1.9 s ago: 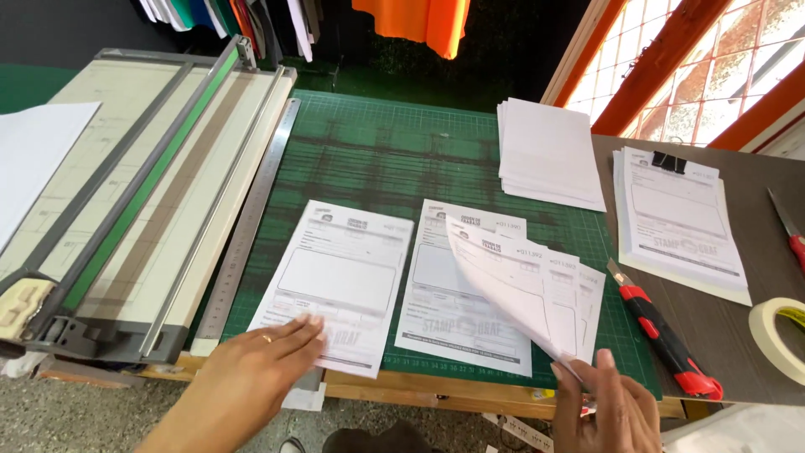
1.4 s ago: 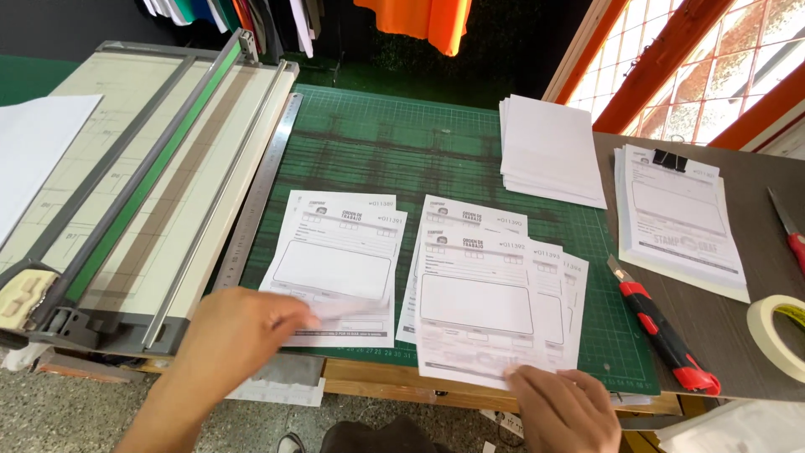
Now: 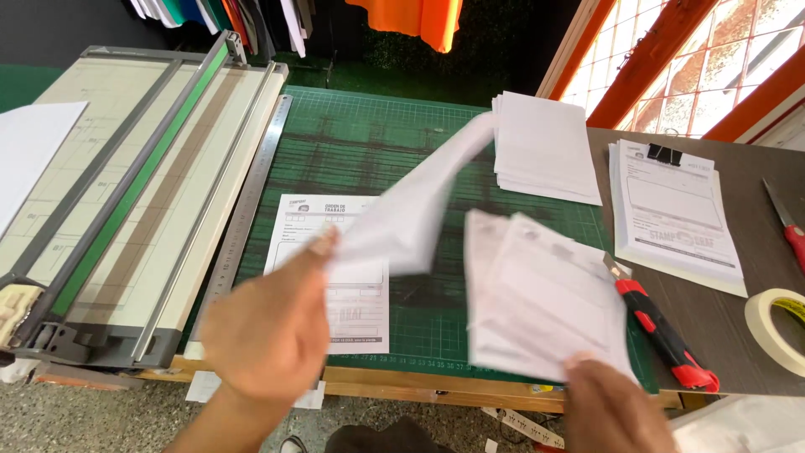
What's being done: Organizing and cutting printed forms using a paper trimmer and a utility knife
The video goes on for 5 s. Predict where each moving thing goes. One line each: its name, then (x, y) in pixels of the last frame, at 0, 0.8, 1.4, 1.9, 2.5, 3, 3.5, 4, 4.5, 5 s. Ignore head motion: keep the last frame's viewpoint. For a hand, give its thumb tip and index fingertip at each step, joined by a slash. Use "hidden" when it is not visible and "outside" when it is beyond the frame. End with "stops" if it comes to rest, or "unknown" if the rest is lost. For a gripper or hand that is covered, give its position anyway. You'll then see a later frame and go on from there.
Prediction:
stack of cut printed forms: (547, 299) (483, 310) (452, 311) (457, 287) (465, 146) (463, 160) (452, 171) (461, 182) stops
single printed form: (409, 208) (458, 311) hidden hidden hidden hidden hidden hidden hidden hidden
single printed form: (328, 273) (322, 306) (447, 315) (455, 281) hidden hidden hidden hidden hidden hidden
left hand: (334, 289)/(336, 251) (268, 383)/(317, 316) (445, 442)/(436, 338) (438, 346)/(447, 317) (388, 158)/(359, 105) (403, 179)/(387, 141) (401, 159)/(358, 85) (407, 194)/(376, 133) (410, 192)/(395, 167) (401, 173)/(388, 160)
right hand: (576, 374)/(582, 360) (499, 390)/(487, 396) (453, 417)/(457, 407) (513, 370)/(548, 310) (519, 173)/(528, 158) (511, 180)/(535, 158) (537, 171)/(546, 135) (526, 183)/(547, 144) (503, 198)/(511, 169) (509, 195)/(515, 171)

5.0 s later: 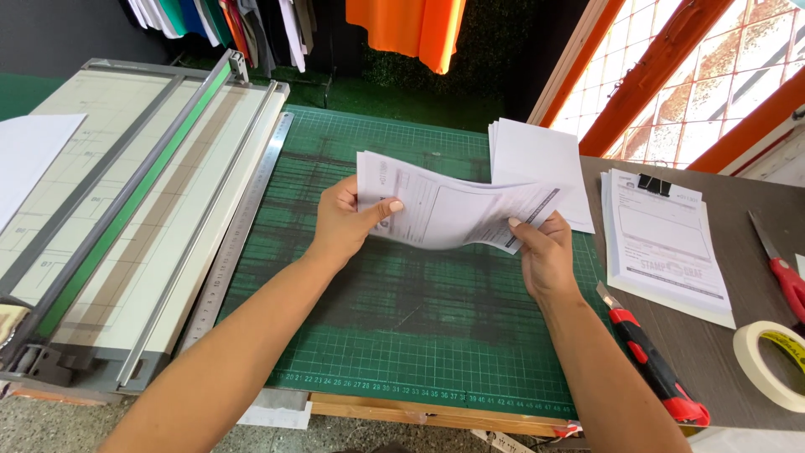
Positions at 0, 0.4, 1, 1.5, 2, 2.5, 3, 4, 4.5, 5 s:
stack of cut printed forms: (455, 208) (453, 207) (479, 182) (539, 169) stops
large sheets printed with two forms: (25, 164) (25, 164) (25, 164) (25, 164) (25, 164) (25, 164) outside outside stops
left hand: (403, 199)/(390, 186) (411, 214)/(397, 189) (404, 202)/(386, 175) (399, 204)/(401, 195) (408, 315)/(412, 310) outside outside outside outside outside
right hand: (508, 222)/(514, 200) (497, 229)/(506, 199) (515, 209)/(524, 182) (543, 207)/(530, 185) (532, 214)/(524, 181) (352, 208)/(335, 192) outside outside outside/(4, 272) outside

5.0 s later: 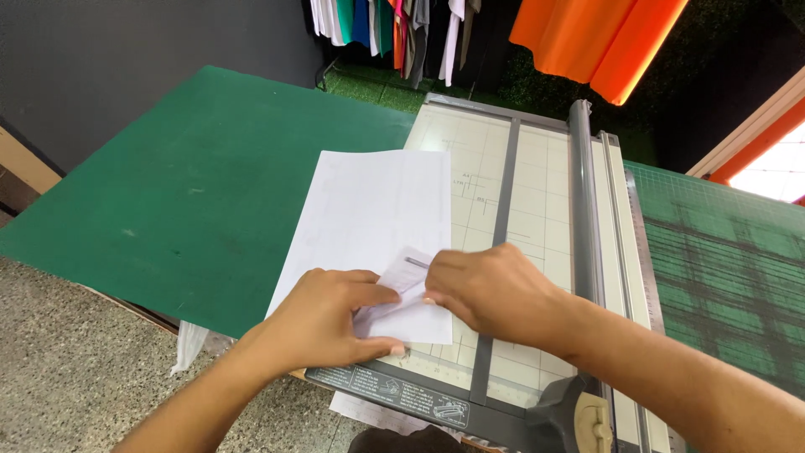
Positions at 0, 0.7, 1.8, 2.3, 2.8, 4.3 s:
large sheets printed with two forms: (372, 239) (368, 236) outside outside outside (597, 273)
left hand: (385, 338)/(400, 305) (384, 302)/(367, 314) (589, 192)/(519, 309) outside outside (528, 280)/(531, 234)
right hand: (429, 296)/(443, 294) (449, 330)/(458, 327) outside outside outside (660, 301)/(649, 299)

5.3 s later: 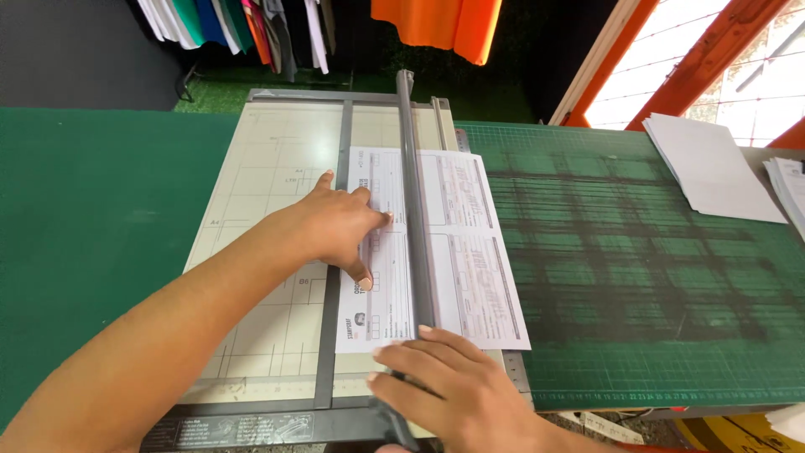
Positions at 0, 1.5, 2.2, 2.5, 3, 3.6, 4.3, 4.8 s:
large sheets printed with two forms: (428, 239) (427, 238) (428, 235) (423, 235) (486, 225) (625, 267) (604, 263) (585, 257)
steel ruler: (516, 371) (516, 371) (516, 371) (516, 371) (516, 371) (516, 371) (522, 265) (548, 264)
paper trimmer's gray and cream sliding cutter head: (415, 409) (430, 106) (426, 109) (396, 102) (403, 100) (399, 108) stops
left hand: (370, 291)/(387, 221) (367, 294)/(393, 224) (460, 123)/(447, 105) (405, 98)/(388, 98) (442, 122)/(441, 111) (495, 423)/(513, 366) (473, 423)/(512, 382) (494, 418)/(519, 372)
right hand: (377, 448)/(376, 388) (413, 110)/(417, 114) (509, 213)/(526, 196) (493, 215)/(510, 201) (558, 227)/(550, 214) (678, 324)/(649, 313) (687, 326)/(700, 344) (787, 356)/(728, 345)

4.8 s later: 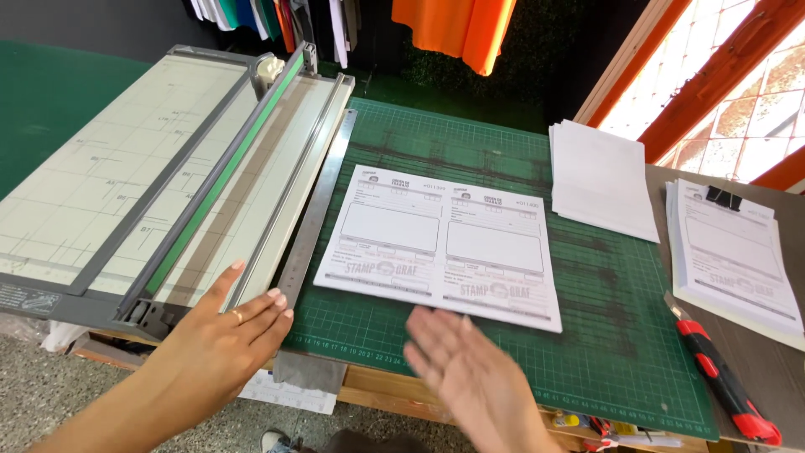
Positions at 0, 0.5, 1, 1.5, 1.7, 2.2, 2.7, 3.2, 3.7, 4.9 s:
steel ruler: (317, 214) (451, 244) (430, 242) stops
left hand: (255, 354)/(288, 316) (436, 441)/(409, 368) (426, 192)/(433, 178) (426, 203)/(442, 185) (426, 203)/(439, 189) (427, 204)/(440, 189) (427, 204)/(440, 189) (426, 203)/(440, 190) (427, 204)/(440, 191) (431, 230)/(419, 228)
right hand: (466, 322)/(427, 306) (411, 349)/(400, 315) (377, 380)/(391, 319) (380, 394)/(398, 320) (380, 397)/(398, 320) (381, 399)/(399, 322) (383, 398)/(401, 323) (390, 403)/(408, 363) (396, 397)/(414, 372) (397, 393)/(413, 365)

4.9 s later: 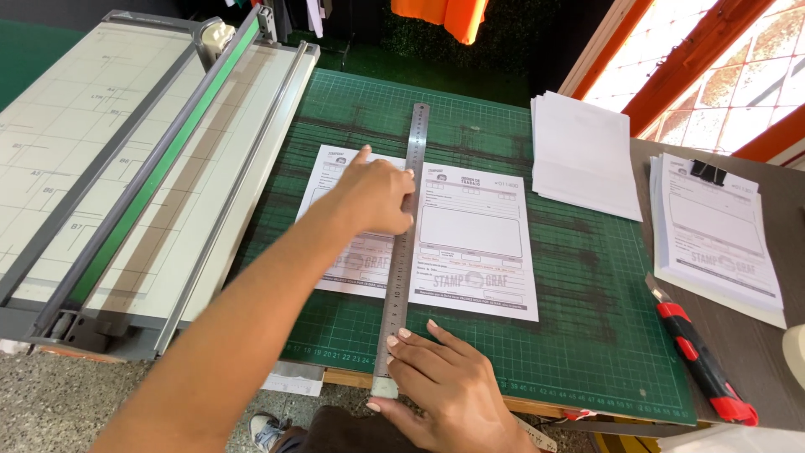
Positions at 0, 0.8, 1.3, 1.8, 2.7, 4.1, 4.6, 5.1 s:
steel ruler: (404, 234) (407, 232) (411, 233) (407, 232) (408, 231) (405, 236) (412, 208) (318, 198)
red and black utility knife: (697, 354) (695, 346) (447, 198) (422, 197) (403, 227) (701, 357) (710, 346) (722, 332)
left hand: (407, 219)/(394, 216) (405, 280)/(417, 182) (422, 251)/(421, 181) (417, 230)/(416, 188) (415, 289)/(420, 196) (399, 287)/(418, 179) (391, 375)/(419, 329) (238, 345)/(281, 308)
right hand: (369, 401)/(387, 369) (704, 358)/(703, 341) (445, 214)/(456, 198) (430, 214)/(443, 187) (409, 262)/(428, 229) (695, 391)/(728, 358) unknown

